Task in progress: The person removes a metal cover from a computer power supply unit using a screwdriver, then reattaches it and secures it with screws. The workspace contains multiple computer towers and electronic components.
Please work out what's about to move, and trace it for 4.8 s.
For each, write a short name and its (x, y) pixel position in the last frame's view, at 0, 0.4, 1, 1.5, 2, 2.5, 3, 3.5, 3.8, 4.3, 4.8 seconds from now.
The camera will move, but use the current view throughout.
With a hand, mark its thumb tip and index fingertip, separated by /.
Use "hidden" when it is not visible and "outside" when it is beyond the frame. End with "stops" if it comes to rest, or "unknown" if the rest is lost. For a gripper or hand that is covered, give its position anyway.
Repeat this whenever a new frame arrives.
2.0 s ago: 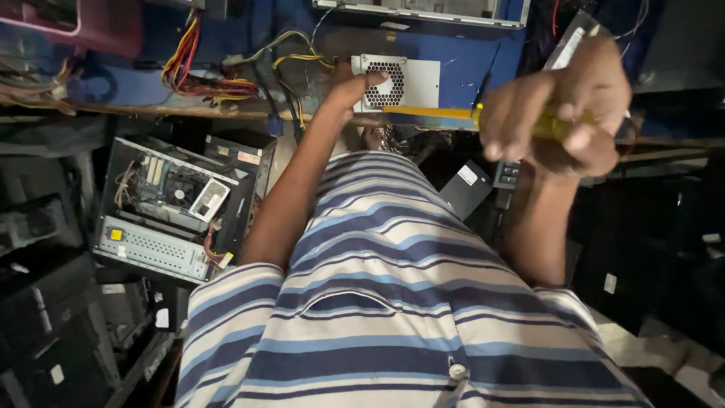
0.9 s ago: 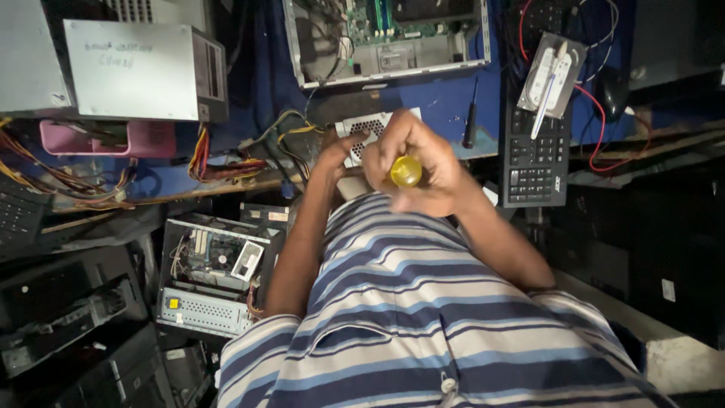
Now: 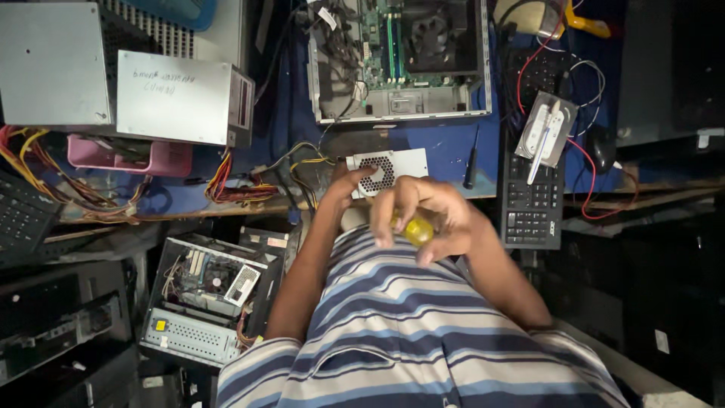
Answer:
long yellow screwdriver: (406, 221) (405, 203) (405, 203) (405, 202) (404, 205) (412, 200) (447, 183) (448, 170) (445, 167) (445, 161) (447, 160)
right hand: (421, 261)/(408, 228) (435, 213)/(410, 215) (437, 220)/(414, 225) (439, 216)/(414, 219) (444, 215)/(410, 229) (450, 217)/(425, 196) (537, 157)/(498, 180) (550, 163)/(510, 185) (536, 156)/(502, 178) (539, 148)/(503, 170) (538, 148)/(503, 169)

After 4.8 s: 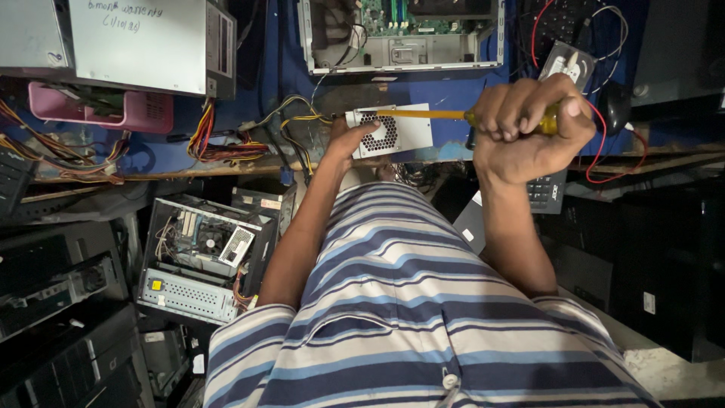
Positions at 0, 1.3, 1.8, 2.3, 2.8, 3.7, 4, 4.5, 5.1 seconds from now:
long yellow screwdriver: (468, 116) (417, 72) (415, 73) (411, 79) (429, 76) (433, 98) (441, 78) (433, 99) (438, 92)
left hand: (378, 126)/(373, 113) (377, 127)/(374, 120) (377, 127)/(374, 119) (379, 131)/(379, 125) (385, 130)/(383, 124) (384, 128)/(384, 121) stops
right hand: (577, 102)/(532, 127) (481, 42)/(447, 33) (504, 25)/(442, 55) (504, 13)/(409, 55) (490, 43)/(439, 41) (502, 50)/(460, 75) outside/(500, 58) (490, 49)/(464, 65) (528, 37)/(481, 75)

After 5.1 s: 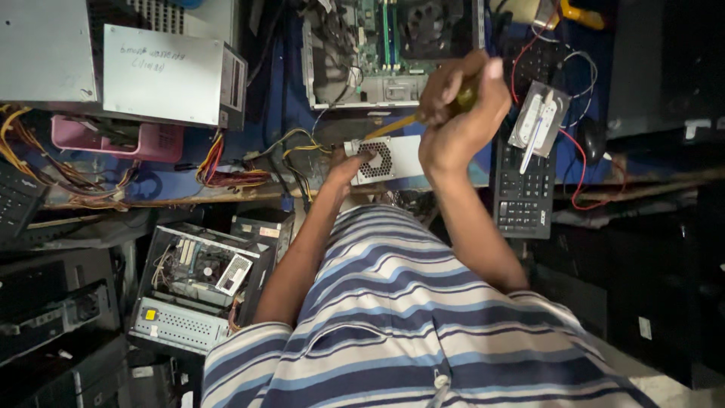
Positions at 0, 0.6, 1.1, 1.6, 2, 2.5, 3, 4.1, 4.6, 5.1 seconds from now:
long yellow screwdriver: (418, 116) (418, 106) (411, 119) (413, 120) (409, 113) (406, 126) (426, 108) (461, 160) (457, 156) (494, 135)
right hand: (494, 68)/(456, 101) (464, 46)/(464, 85) (463, 117)/(442, 133) (473, 74)/(446, 101) (451, 68)/(459, 105) (454, 107)/(434, 120) (507, 49)/(469, 89) (380, 189)/(377, 133) (379, 190)/(378, 138) (640, 111)/(573, 134)

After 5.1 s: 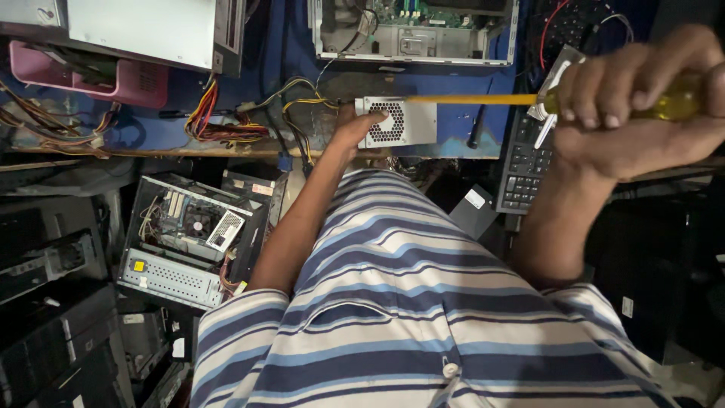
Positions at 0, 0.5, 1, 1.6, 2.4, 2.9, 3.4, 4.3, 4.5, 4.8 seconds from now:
long yellow screwdriver: (537, 101) (499, 101) (500, 99) (448, 78) (432, 62) (437, 80) (428, 85) (449, 67) (459, 53) (430, 75)
right hand: (724, 83)/(633, 105) (633, 75)/(581, 102) (628, 72)/(575, 99) (529, 29)/(512, 81) (494, 1)/(491, 50) (509, 43)/(496, 86) (491, 57)/(471, 90) (522, 31)/(510, 78) outside/(503, 37) (468, 72)/(437, 85)

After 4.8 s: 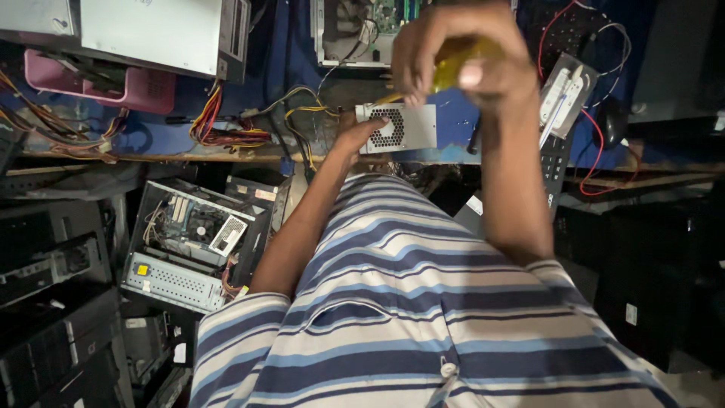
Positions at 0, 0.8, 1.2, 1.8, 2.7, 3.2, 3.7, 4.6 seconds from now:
long yellow screwdriver: (424, 84) (426, 73) (425, 76) (442, 59) (429, 72) (434, 76) (426, 64) (414, 66)
right hand: (460, 81)/(431, 93) (486, 24)/(473, 76) (498, 26)/(454, 45) (546, 1)/(485, 44) (487, 12)/(449, 46) (509, 36)/(467, 69) outside/(471, 41) (471, 16)/(441, 50)

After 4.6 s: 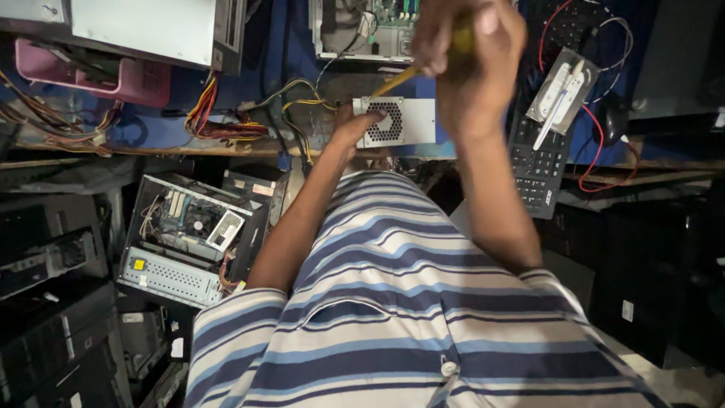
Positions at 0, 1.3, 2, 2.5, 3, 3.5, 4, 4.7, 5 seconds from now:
long yellow screwdriver: (420, 66) (431, 77) (435, 70) (428, 54) (430, 43) (446, 61) (420, 63) (424, 67) (443, 72)
right hand: (481, 15)/(449, 49) (497, 38)/(453, 67) (509, 16)/(460, 57) outside/(484, 37) outside/(477, 31) (544, 12)/(495, 32) (523, 12)/(466, 59) (477, 11)/(471, 47) (528, 26)/(491, 56)

